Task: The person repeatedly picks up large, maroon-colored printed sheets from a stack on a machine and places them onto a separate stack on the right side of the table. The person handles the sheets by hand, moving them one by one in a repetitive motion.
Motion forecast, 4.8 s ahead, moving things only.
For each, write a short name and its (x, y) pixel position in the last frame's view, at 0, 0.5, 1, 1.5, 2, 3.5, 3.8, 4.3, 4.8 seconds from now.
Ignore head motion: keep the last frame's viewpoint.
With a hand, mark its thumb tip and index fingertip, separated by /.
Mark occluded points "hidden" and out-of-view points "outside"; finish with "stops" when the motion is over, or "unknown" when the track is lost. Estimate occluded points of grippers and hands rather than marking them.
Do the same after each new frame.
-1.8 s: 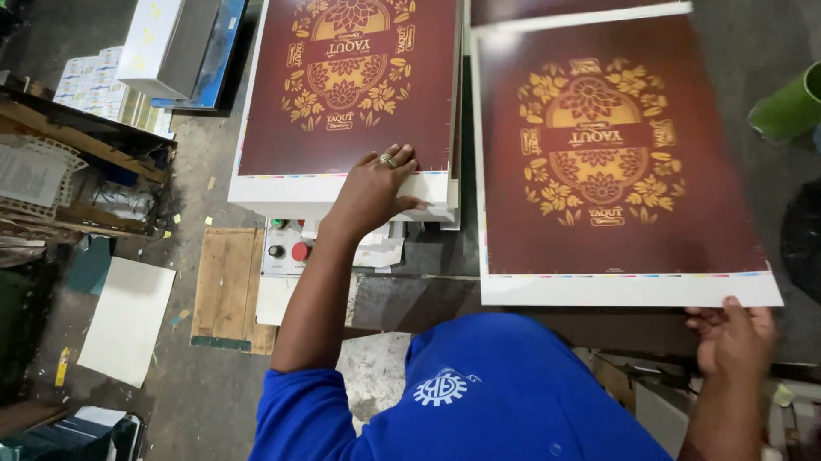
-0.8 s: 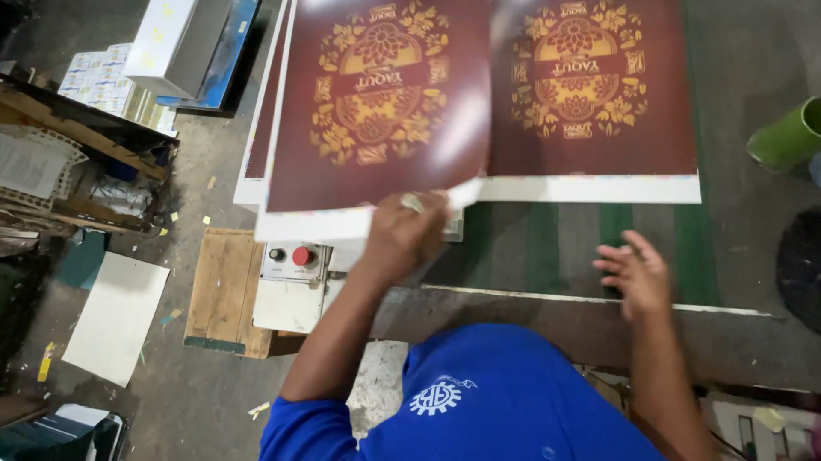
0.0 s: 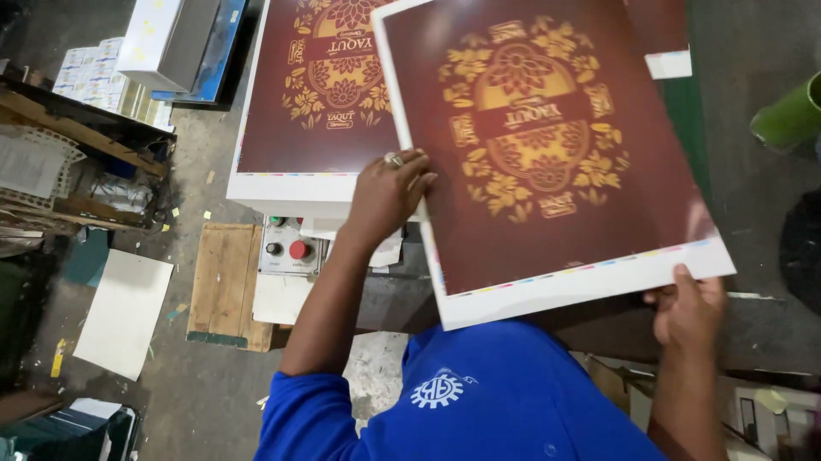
maroon printed sheet: (532, 120) (594, 159) (570, 112) (562, 59) (562, 59) hidden hidden hidden hidden
maroon printed sheet: (333, 61) (347, 58) (346, 59) (375, 93) (448, 112) (589, 103) (557, 66) outside outside
maroon printed sheet: hidden hidden hidden (231, 125) (231, 125) (328, 56) (316, 46) (312, 23) (276, 25)
left hand: (429, 177)/(426, 167) (426, 194)/(420, 171) (411, 168)/(406, 171) (474, 231)/(466, 226) (522, 250)/(504, 240) (388, 184)/(385, 183) (384, 189)/(386, 188) (380, 189)/(380, 185) (512, 234)/(500, 207)
right hand: (679, 266)/(683, 254) (725, 302)/(728, 292) (673, 230)/(675, 219) (577, 254)/(577, 230) (571, 262)/(564, 263) (670, 249)/(682, 232) (638, 191)/(647, 173) (627, 77)/(624, 72) (525, 224)/(504, 227)

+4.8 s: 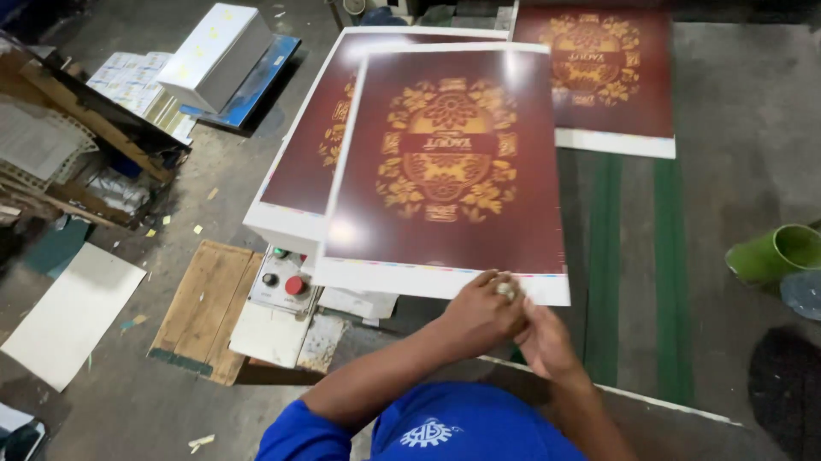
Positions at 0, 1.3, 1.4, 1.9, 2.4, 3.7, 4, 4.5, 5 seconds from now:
maroon printed sheet: (446, 149) (586, 128) (603, 110) (603, 110) (603, 110) hidden hidden hidden hidden
maroon printed sheet: (314, 128) (397, 119) (395, 114) (479, 164) (598, 220) (614, 141) (614, 141) (614, 141) hidden
maroon printed sheet: hidden hidden hidden (338, 120) (338, 120) (451, 182) (519, 201) (582, 242) (572, 202)
maroon printed sheet: hidden hidden hidden hidden hidden (319, 135) (319, 135) (393, 123) (392, 129)
left hand: (524, 321)/(518, 292) (397, 226)/(402, 222) (399, 225)/(401, 215) (532, 337)/(527, 303) (423, 267)/(418, 225) (537, 356)/(529, 330) (449, 261)/(457, 252) (428, 254)/(427, 238) (426, 241)/(416, 246)
right hand: (531, 310)/(509, 307) (654, 238)/(644, 233) (646, 250)/(653, 246) (565, 310)/(560, 306) (693, 381)/(696, 370) (549, 325)/(536, 312) (639, 344)/(640, 337) (688, 386)/(690, 374) (660, 314)/(660, 303)

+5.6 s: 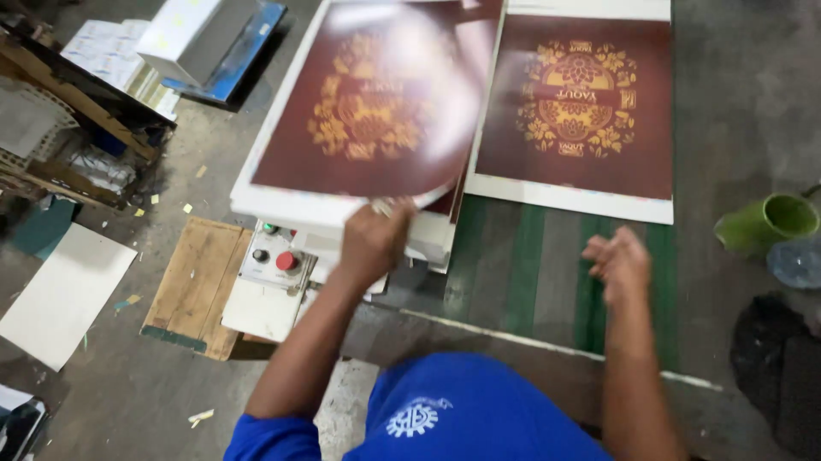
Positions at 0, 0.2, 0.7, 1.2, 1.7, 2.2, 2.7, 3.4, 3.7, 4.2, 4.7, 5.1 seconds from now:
maroon printed sheet: (375, 97) (418, 119) (520, 141) (572, 187) (573, 152) (582, 78) (593, 12) (593, 12) (593, 12) hidden hidden hidden
maroon printed sheet: hidden (283, 107) (283, 107) (376, 83) (380, 78) (378, 72) (436, 98) (574, 161) (574, 154) (612, 87) stops
maroon printed sheet: hidden hidden hidden hidden hidden hidden (290, 78) (290, 78) (378, 70) (374, 67) (462, 176) (579, 221)
left hand: (406, 212)/(408, 209) (490, 273)/(489, 263) (432, 235)/(416, 186) (408, 221)/(402, 210) (396, 197)/(395, 198) (386, 198)/(392, 190) (508, 279)/(510, 258) (396, 222)/(392, 183) (391, 185)/(387, 183) (373, 187)/(376, 177) (520, 337)/(518, 307) (420, 227)/(409, 182)
right hand: (619, 234)/(612, 236) (536, 282)/(525, 261) (631, 293)/(637, 279) (673, 335)/(675, 322) (647, 276)/(647, 266) (646, 195)/(641, 190) (526, 255)/(514, 262) (667, 321)/(670, 308) (647, 296)/(647, 287) (634, 247)/(643, 235) (555, 313)/(551, 314) (669, 369)/(667, 365)

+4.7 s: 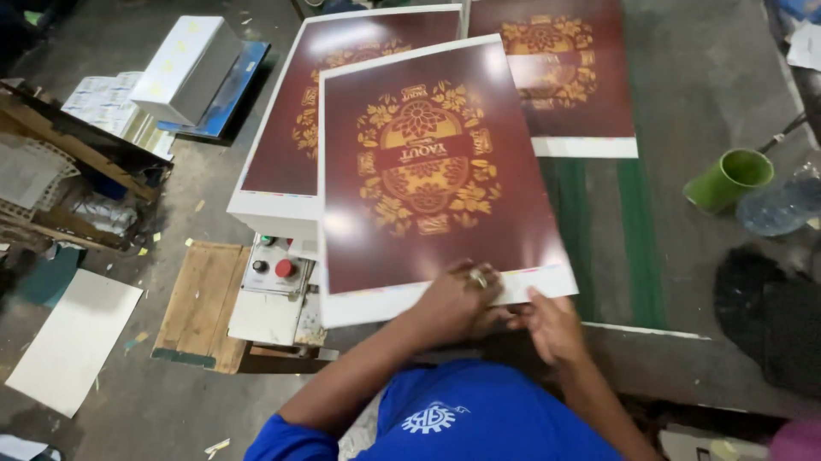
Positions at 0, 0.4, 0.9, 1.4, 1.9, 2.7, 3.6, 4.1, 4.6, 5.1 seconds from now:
maroon printed sheet: (426, 156) (541, 195) (540, 196) (509, 120) (509, 120) (509, 120) hidden hidden hidden hidden
maroon printed sheet: (293, 115) (293, 115) (356, 104) (338, 116) (361, 171) (513, 226) (522, 117) (449, 67) stops
maroon printed sheet: hidden hidden hidden hidden (233, 116) (233, 116) (323, 117) (369, 150) (532, 178) (525, 181)
maroon printed sheet: hidden hidden hidden hidden hidden hidden (188, 130) (188, 130) (188, 130) (308, 87)
left hand: (506, 315)/(501, 287) (405, 228)/(391, 188) (392, 199)/(388, 198) (377, 215)/(378, 213) (483, 320)/(474, 306) (357, 214)/(344, 198) (350, 232)/(355, 221) (465, 298)/(464, 276) (388, 220)/(378, 184) (360, 183)/(362, 181)
right hand: (543, 300)/(539, 301) (658, 342)/(656, 340) (637, 317)/(640, 302) (611, 264)/(603, 261) (487, 322)/(488, 321) (632, 381)/(637, 371) (593, 219)/(592, 213) (507, 285)/(500, 283) (638, 336)/(639, 323) (613, 321)/(618, 310)

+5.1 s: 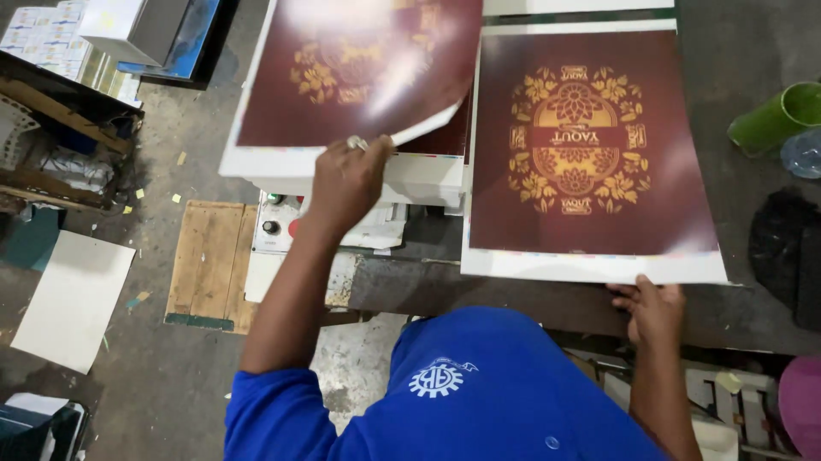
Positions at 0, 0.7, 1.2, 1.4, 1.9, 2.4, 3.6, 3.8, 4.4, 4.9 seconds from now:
maroon printed sheet: (576, 140) (585, 63) (585, 63) (585, 63) (585, 63) hidden hidden hidden hidden hidden
maroon printed sheet: (362, 38) (416, 139) (544, 160) (570, 180) (571, 177) (520, 147) (520, 147) (520, 147) (520, 147) hidden
maroon printed sheet: hidden (359, 50) (359, 50) (359, 50) (366, 56) (373, 89) (575, 193) (567, 191) (561, 131) (562, 164)
maroon printed sheet: hidden hidden hidden hidden hidden (246, 107) (246, 107) (340, 76) (358, 108) (399, 154)
left hand: (384, 150)/(386, 147) (509, 276)/(510, 257) (440, 183)/(432, 143) (424, 189)/(418, 142) (390, 164)/(398, 158) (427, 222)/(426, 209) (399, 175)/(398, 161) (366, 137)/(372, 136) (423, 234)/(422, 221) (453, 269)/(452, 260)
right hand: (639, 277)/(644, 265) (541, 271)/(533, 249) (655, 295)/(660, 284) (673, 317)/(680, 305) (656, 297)/(659, 290) (636, 260)/(631, 253) (684, 339)/(693, 323) (672, 329)/(678, 314) (651, 258)/(634, 265) (563, 262)/(564, 247)

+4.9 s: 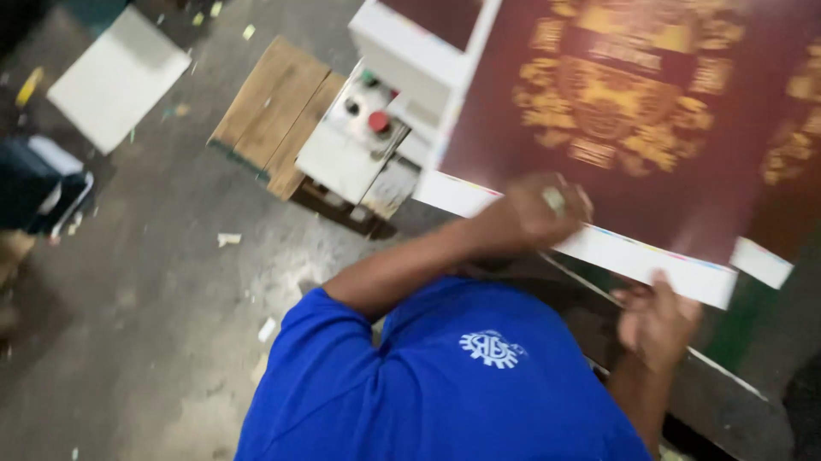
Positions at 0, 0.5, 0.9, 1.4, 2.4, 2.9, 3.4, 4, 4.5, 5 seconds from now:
maroon printed sheet: (625, 61) (742, 152) (733, 209) (744, 179) outside outside outside hidden hidden hidden
maroon printed sheet: (430, 19) (430, 19) (430, 19) (430, 19) outside (723, 78) (749, 178) (765, 109) outside outside
maroon printed sheet: hidden hidden hidden hidden outside outside outside outside (674, 36) (740, 151)
left hand: (568, 221)/(576, 211) (365, 108)/(341, 113) (370, 108)/(358, 101) (381, 92)/(350, 75) (588, 130)/(605, 112) (583, 144)/(593, 105) (547, 106)/(549, 88) (583, 96)/(590, 89) (636, 256)/(648, 237) (537, 146)/(562, 95)
right hand: (656, 270)/(662, 257) (741, 374)/(748, 365) (716, 399)/(728, 392) (724, 362)/(733, 356) (656, 258)/(658, 239) (709, 290)/(721, 284) (725, 358)/(739, 353) (734, 282)/(732, 278) (651, 256)/(640, 251) (727, 350)/(735, 344)

